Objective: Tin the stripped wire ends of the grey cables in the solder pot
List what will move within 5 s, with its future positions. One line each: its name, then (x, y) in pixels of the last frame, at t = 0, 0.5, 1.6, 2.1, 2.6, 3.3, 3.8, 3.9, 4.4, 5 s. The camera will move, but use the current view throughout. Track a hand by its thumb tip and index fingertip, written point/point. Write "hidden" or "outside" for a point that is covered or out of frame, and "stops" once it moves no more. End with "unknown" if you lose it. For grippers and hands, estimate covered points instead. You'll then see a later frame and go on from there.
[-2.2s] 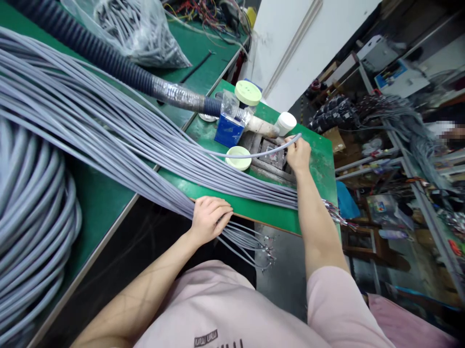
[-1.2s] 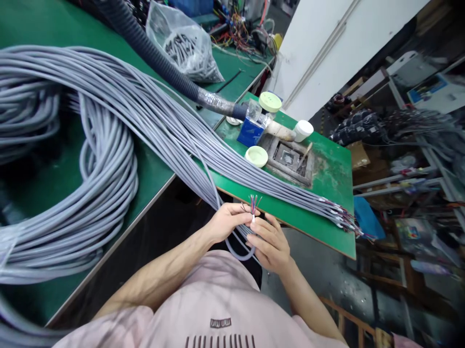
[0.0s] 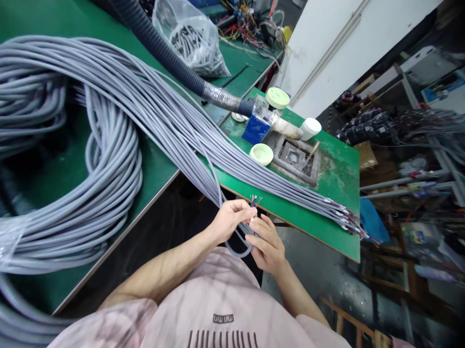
grey cable with stripped wire ends: (228, 246) (231, 243) (232, 246) (229, 236) (229, 236) (226, 239) stops
left hand: (259, 209)/(251, 218) (264, 211)/(255, 219) (260, 215)/(260, 213) (257, 199)/(256, 201) stops
right hand: (255, 242)/(244, 240) (256, 230)/(255, 226) (258, 218)/(255, 228) (254, 221)/(250, 229) (254, 220)/(250, 228) (260, 217)/(254, 226) (260, 217)/(254, 226) (260, 218)/(254, 227) stops

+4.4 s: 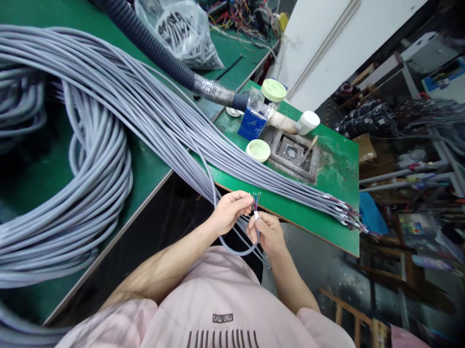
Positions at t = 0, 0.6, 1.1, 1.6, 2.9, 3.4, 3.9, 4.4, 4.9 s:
grey cable with stripped wire ends: (222, 240) (223, 240) (224, 238) (224, 236) (226, 233) (226, 234) (225, 233) (225, 233) (223, 198)
left hand: (255, 198)/(251, 202) (256, 198)/(252, 200) (257, 199)/(253, 200) (258, 198)/(253, 200) (257, 200)/(253, 198) (255, 199)/(253, 198) (253, 202)/(253, 202) (255, 202)/(250, 203) (265, 204)/(257, 204)
right hand: (255, 219)/(251, 227) (255, 219)/(248, 227) (252, 219)/(247, 227) (251, 218)/(245, 227) (250, 217)/(246, 226) (248, 218)/(246, 226) (247, 219)/(245, 228) (248, 219)/(244, 228) (248, 215)/(258, 200)

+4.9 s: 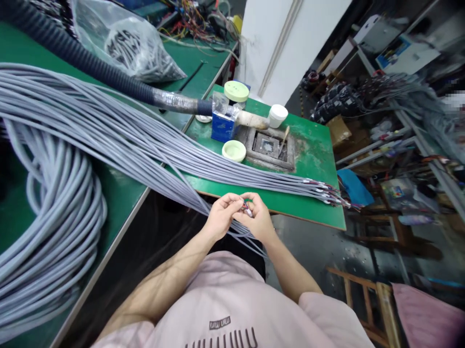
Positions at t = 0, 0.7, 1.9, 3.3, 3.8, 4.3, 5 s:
grey cable with stripped wire ends: (203, 205) (213, 205) (214, 199) (228, 203) (204, 186) (231, 193) (233, 184)
left hand: (244, 202)/(239, 203) (255, 205)/(248, 206) (249, 200)/(242, 199) (224, 255)/(226, 244) (227, 202)/(229, 196) (222, 192)/(228, 187) (221, 191)/(226, 186)
right hand: (231, 216)/(240, 199) (255, 205)/(248, 203) (249, 199)/(251, 204) (256, 157)/(264, 168) (236, 145)/(246, 149) (234, 150)/(241, 150) (265, 142)/(273, 144)

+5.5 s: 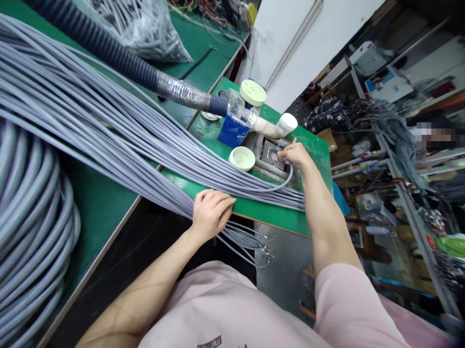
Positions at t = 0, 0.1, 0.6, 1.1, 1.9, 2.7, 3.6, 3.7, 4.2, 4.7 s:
grey cable with stripped wire ends: (240, 191) (240, 191) (239, 192) (253, 251) (269, 220) hidden hidden hidden hidden hidden
grey cable with stripped wire ends: hidden hidden hidden hidden hidden (244, 256) (216, 304) (214, 308) (216, 296) (222, 285)
left hand: (230, 204)/(236, 201) (230, 205)/(236, 201) (230, 205)/(236, 201) (237, 208)/(241, 205) (263, 224)/(264, 221) (252, 240)/(246, 242) (260, 238)/(252, 231) (259, 236)/(252, 232) (258, 234)/(250, 225) (255, 232)/(247, 228)
right hand: (277, 155)/(282, 157) (277, 155)/(281, 157) (279, 154)/(285, 157) (313, 236)/(313, 241) (295, 238)/(278, 215) (243, 276)/(246, 278) (258, 258)/(248, 267) (260, 257)/(249, 267) (253, 257)/(245, 265) (248, 256)/(243, 264)

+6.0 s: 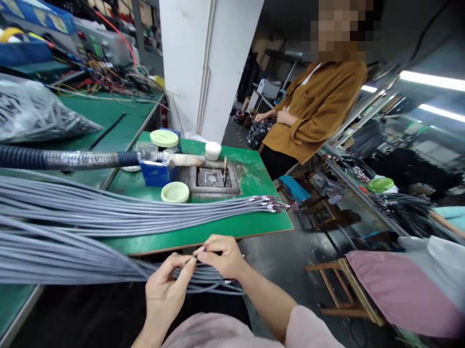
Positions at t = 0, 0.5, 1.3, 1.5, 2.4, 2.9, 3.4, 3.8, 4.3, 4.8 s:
grey cable with stripped wire ends: (138, 268) (138, 275) (196, 258) (195, 256) (196, 255) (198, 250) (199, 251) (199, 251) (194, 257) (199, 256)
left hand: (196, 260)/(192, 263) (192, 259)/(191, 264) (173, 245)/(175, 247) stops
right hand: (197, 257)/(198, 264) (190, 252)/(196, 263) (181, 185)/(187, 191) (180, 187)/(183, 191) (190, 179)/(196, 184) (214, 170)/(217, 176) (214, 173)/(216, 175) (215, 175)/(216, 177) (187, 178)/(194, 184) (180, 188)/(183, 192)

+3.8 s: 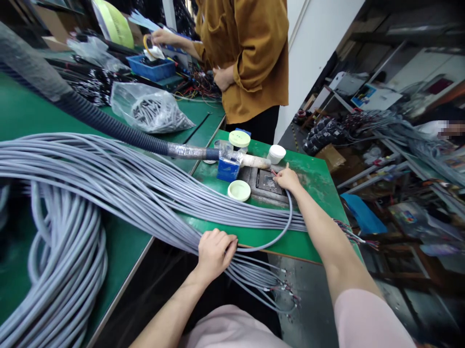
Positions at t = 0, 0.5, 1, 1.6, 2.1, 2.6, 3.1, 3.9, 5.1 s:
grey cable with stripped wire ends: (247, 249) (249, 258) (250, 257) (250, 256) (250, 253) (251, 253) (257, 272) (259, 334) outside
left hand: (235, 239)/(236, 241) (234, 240)/(235, 241) (234, 241)/(234, 242) (234, 240)/(234, 242) (235, 239)/(235, 240) (235, 239)/(236, 239) (235, 239)/(236, 240) (242, 245)/(241, 240) (260, 286)/(265, 284)
right hand: (275, 179)/(275, 180) (254, 179)/(259, 186) (244, 186)/(245, 189) (258, 179)/(260, 183) (276, 180)/(277, 183) (276, 181)/(276, 183) (276, 193)/(280, 201) (240, 242)/(247, 254) (250, 263)/(253, 276)

